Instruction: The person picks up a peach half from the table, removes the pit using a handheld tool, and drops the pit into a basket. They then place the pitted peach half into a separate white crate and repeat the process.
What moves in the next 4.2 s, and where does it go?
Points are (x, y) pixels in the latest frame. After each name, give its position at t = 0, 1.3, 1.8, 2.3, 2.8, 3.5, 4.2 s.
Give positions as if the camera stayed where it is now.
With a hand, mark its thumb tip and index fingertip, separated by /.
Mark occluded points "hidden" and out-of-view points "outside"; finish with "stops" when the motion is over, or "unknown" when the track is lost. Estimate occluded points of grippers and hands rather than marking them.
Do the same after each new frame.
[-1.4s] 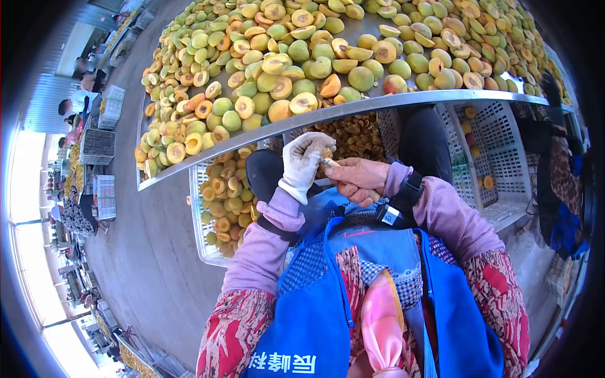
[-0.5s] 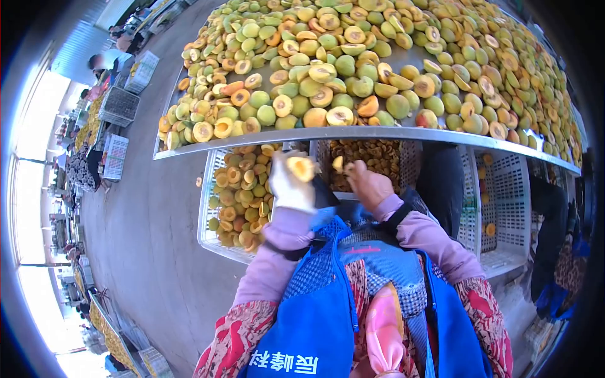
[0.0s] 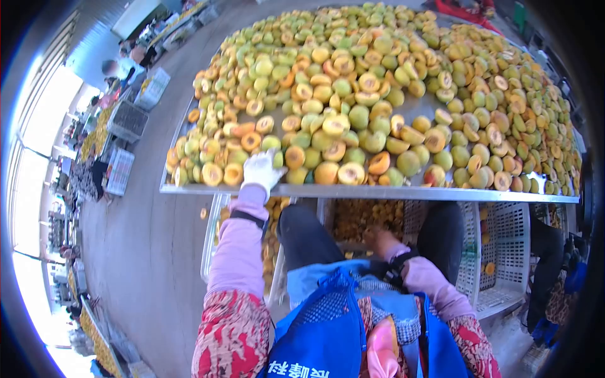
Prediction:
green-skinned peach half: hidden (349, 215) (354, 227) (357, 220) hidden hidden hidden
yellow peach half: (295, 157) (295, 157) (295, 157) (295, 157) (295, 157) (344, 201) (348, 207)
left hand: (284, 170)/(275, 150) (335, 196)/(349, 202) (355, 215)/(359, 217) (345, 203)/(355, 205) (276, 166)/(257, 156) (351, 200)/(345, 183) (325, 192)/(351, 188)
right hand: (367, 242)/(368, 236) (350, 233)/(352, 231) (352, 240)/(354, 256) (363, 241)/(373, 227) (369, 243)/(375, 236) (359, 231)/(364, 222) (350, 228)/(354, 211)

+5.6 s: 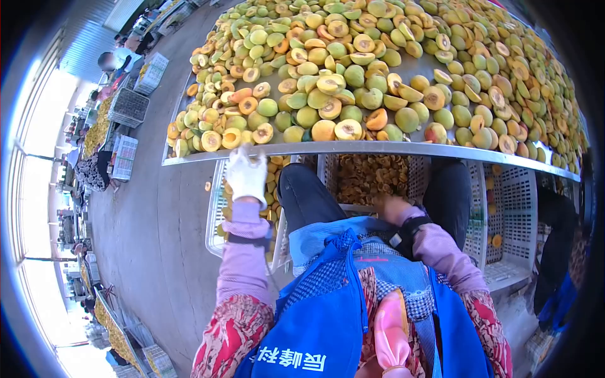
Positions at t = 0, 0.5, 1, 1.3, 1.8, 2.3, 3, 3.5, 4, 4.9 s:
wooden-handled pitting tool: (375, 175) (371, 183) (345, 165) (349, 169) (348, 175) (352, 181) (350, 193) (350, 194) (341, 202) (359, 180)
pale green peach half: (268, 107) (269, 100) (329, 155) (337, 159) (336, 163) (339, 173) (339, 182) (342, 184) (330, 188) (351, 174)
left hand: (260, 151)/(251, 147) (270, 110)/(269, 94) (311, 141)/(328, 137) (317, 147)/(334, 143) (313, 148)/(333, 148) (319, 155)/(331, 153) (324, 161)/(336, 163) (333, 166)/(346, 165) (339, 183)/(342, 176) (342, 157)/(352, 165)
right hand: (373, 210)/(378, 201) (367, 191)/(373, 190) (341, 175)/(346, 169) (343, 178)/(351, 172) (342, 188)/(347, 176) (348, 196)/(351, 181) (343, 204)/(345, 194) (342, 202)/(355, 216) (333, 214)/(342, 219) (362, 194)/(372, 182)

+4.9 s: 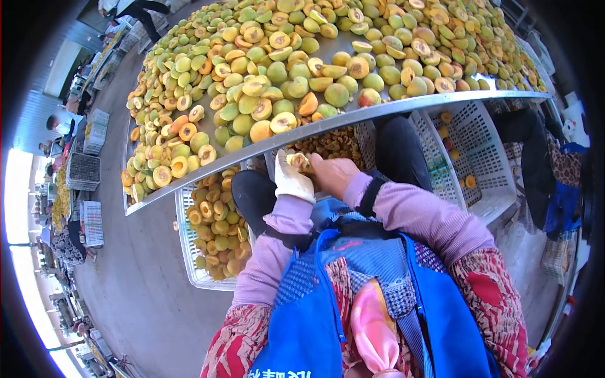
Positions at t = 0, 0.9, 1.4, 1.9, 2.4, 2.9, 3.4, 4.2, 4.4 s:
wooden-handled pitting tool: (305, 164) (312, 175) (315, 181) (334, 170) (351, 109) (316, 164) (313, 159) (312, 177) (315, 178)
orange peach half: (308, 104) (308, 104) (308, 104) (308, 104) (330, 121) (292, 157) (300, 152) (302, 169) (308, 170)
left hand: (283, 148)/(294, 153) (268, 91)/(263, 80) (309, 177)/(308, 170) (301, 106)/(290, 105) (320, 135)/(333, 116) (277, 149)/(291, 139) (280, 137)/(296, 136) (295, 150)/(304, 154) (304, 153)/(312, 158)
right hand: (312, 176)/(319, 162) (337, 194)/(336, 195) (321, 191)/(327, 180) (334, 180)/(342, 170) (342, 111)/(337, 114) (315, 174)/(322, 163) (311, 169)/(320, 160) (314, 190)/(311, 187) (320, 194)/(318, 191)

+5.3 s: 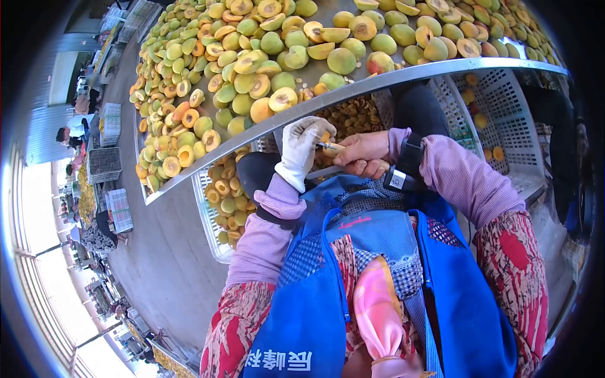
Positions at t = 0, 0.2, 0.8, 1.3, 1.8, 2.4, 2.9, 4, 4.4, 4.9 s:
wooden-handled pitting tool: (334, 148) (333, 147) (344, 149) (327, 115) (314, 133) (308, 147) (317, 152) (334, 152) (338, 151) (335, 140)
orange peach half: (323, 140) (311, 134) hidden hidden hidden hidden hidden hidden hidden hidden
pale yellow peach half: (283, 99) (283, 99) (283, 99) (286, 116) (290, 139) (293, 139) (301, 144) hidden hidden hidden
yellow-green peach half: (250, 61) (250, 61) (250, 61) (250, 61) (250, 61) (250, 61) (250, 61) (250, 61) (251, 55) (253, 116)
left hand: (316, 119)/(327, 128) (296, 112)/(313, 120) (202, 157)/(192, 153) (290, 99)/(274, 90) (266, 131)/(282, 123) (261, 134)/(287, 123) (268, 121)/(301, 128) (203, 149)/(189, 151) (258, 59)/(236, 57) (249, 113)/(244, 106)
right hand: (336, 165)/(343, 164) (336, 164)/(347, 166) (342, 158)/(351, 146) (319, 128)/(327, 122) (305, 150)/(312, 146) (307, 161)/(315, 146) (315, 167)/(315, 151) (351, 169)/(354, 156) (346, 164)/(349, 153) (336, 154)/(339, 146)

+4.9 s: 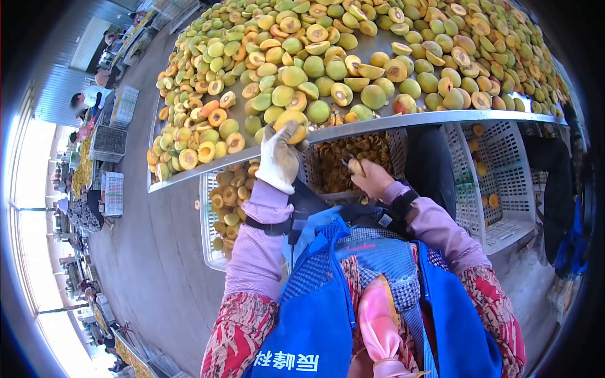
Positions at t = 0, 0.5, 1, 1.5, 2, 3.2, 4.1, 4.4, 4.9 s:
wooden-handled pitting tool: (355, 166) (343, 142) (337, 165) (336, 162) (338, 172) (350, 166) (338, 126) (332, 164) (331, 162)
yellow-green peach half: (291, 127) (328, 163) (320, 153) (321, 152) (325, 161) (280, 166) hidden hidden hidden
green-skinned peach half: (262, 101) (262, 101) (262, 101) (262, 101) (262, 101) (262, 101) (314, 134) (311, 153) (318, 151)
left hand: (292, 123)/(286, 116) (321, 153)/(325, 142) (300, 140)/(318, 135) (302, 137)/(317, 136) (314, 141)/(327, 143) (260, 154)/(269, 149) (307, 141)/(311, 120) (294, 144)/(307, 132) (297, 140)/(318, 139)
right hand: (354, 178)/(357, 172) (339, 156)/(344, 132) (334, 178)/(342, 169) (336, 177)/(336, 164) (343, 190)/(329, 174) (363, 177)/(362, 170) (326, 140)/(324, 137) (329, 173)/(337, 173) (325, 171)/(330, 170)

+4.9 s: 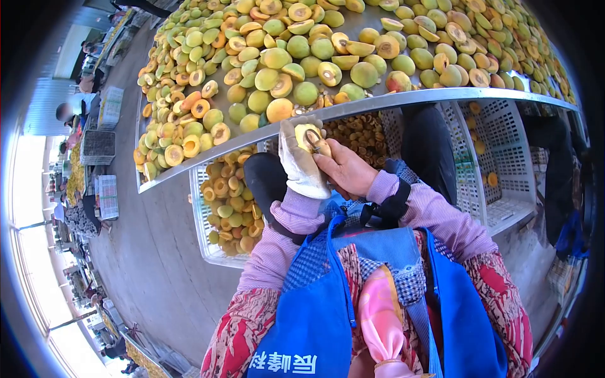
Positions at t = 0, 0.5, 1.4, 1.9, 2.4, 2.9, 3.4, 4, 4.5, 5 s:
wooden-handled pitting tool: (321, 147) (317, 146) (331, 168) (346, 162) (339, 147) (353, 153) (340, 136) (325, 137) (322, 135) (322, 153)
green-skinned peach half: (307, 137) (303, 137) (317, 156) (334, 153) (259, 149) hidden hidden hidden hidden hidden
orange-yellow peach half: (280, 111) (280, 111) (280, 111) (280, 111) (280, 111) (284, 99) (303, 99) (298, 123) (311, 127) (311, 147)
left hand: (283, 127)/(306, 123) (280, 127)/(299, 121) (312, 132)/(327, 146) (331, 127)/(347, 142) (272, 143)/(262, 133) (296, 101)/(271, 104) (301, 101)/(286, 92) (272, 113)/(291, 103) (285, 119)/(300, 109) (304, 126)/(318, 127)
right hand: (316, 158)/(322, 156) (313, 155)/(320, 149) (324, 183)/(332, 188) (347, 160)/(355, 179) (341, 154)/(342, 171) (351, 161)/(358, 152) (335, 147)/(340, 151) (324, 147)/(326, 152) (318, 141)/(322, 136) (319, 165)/(324, 165)

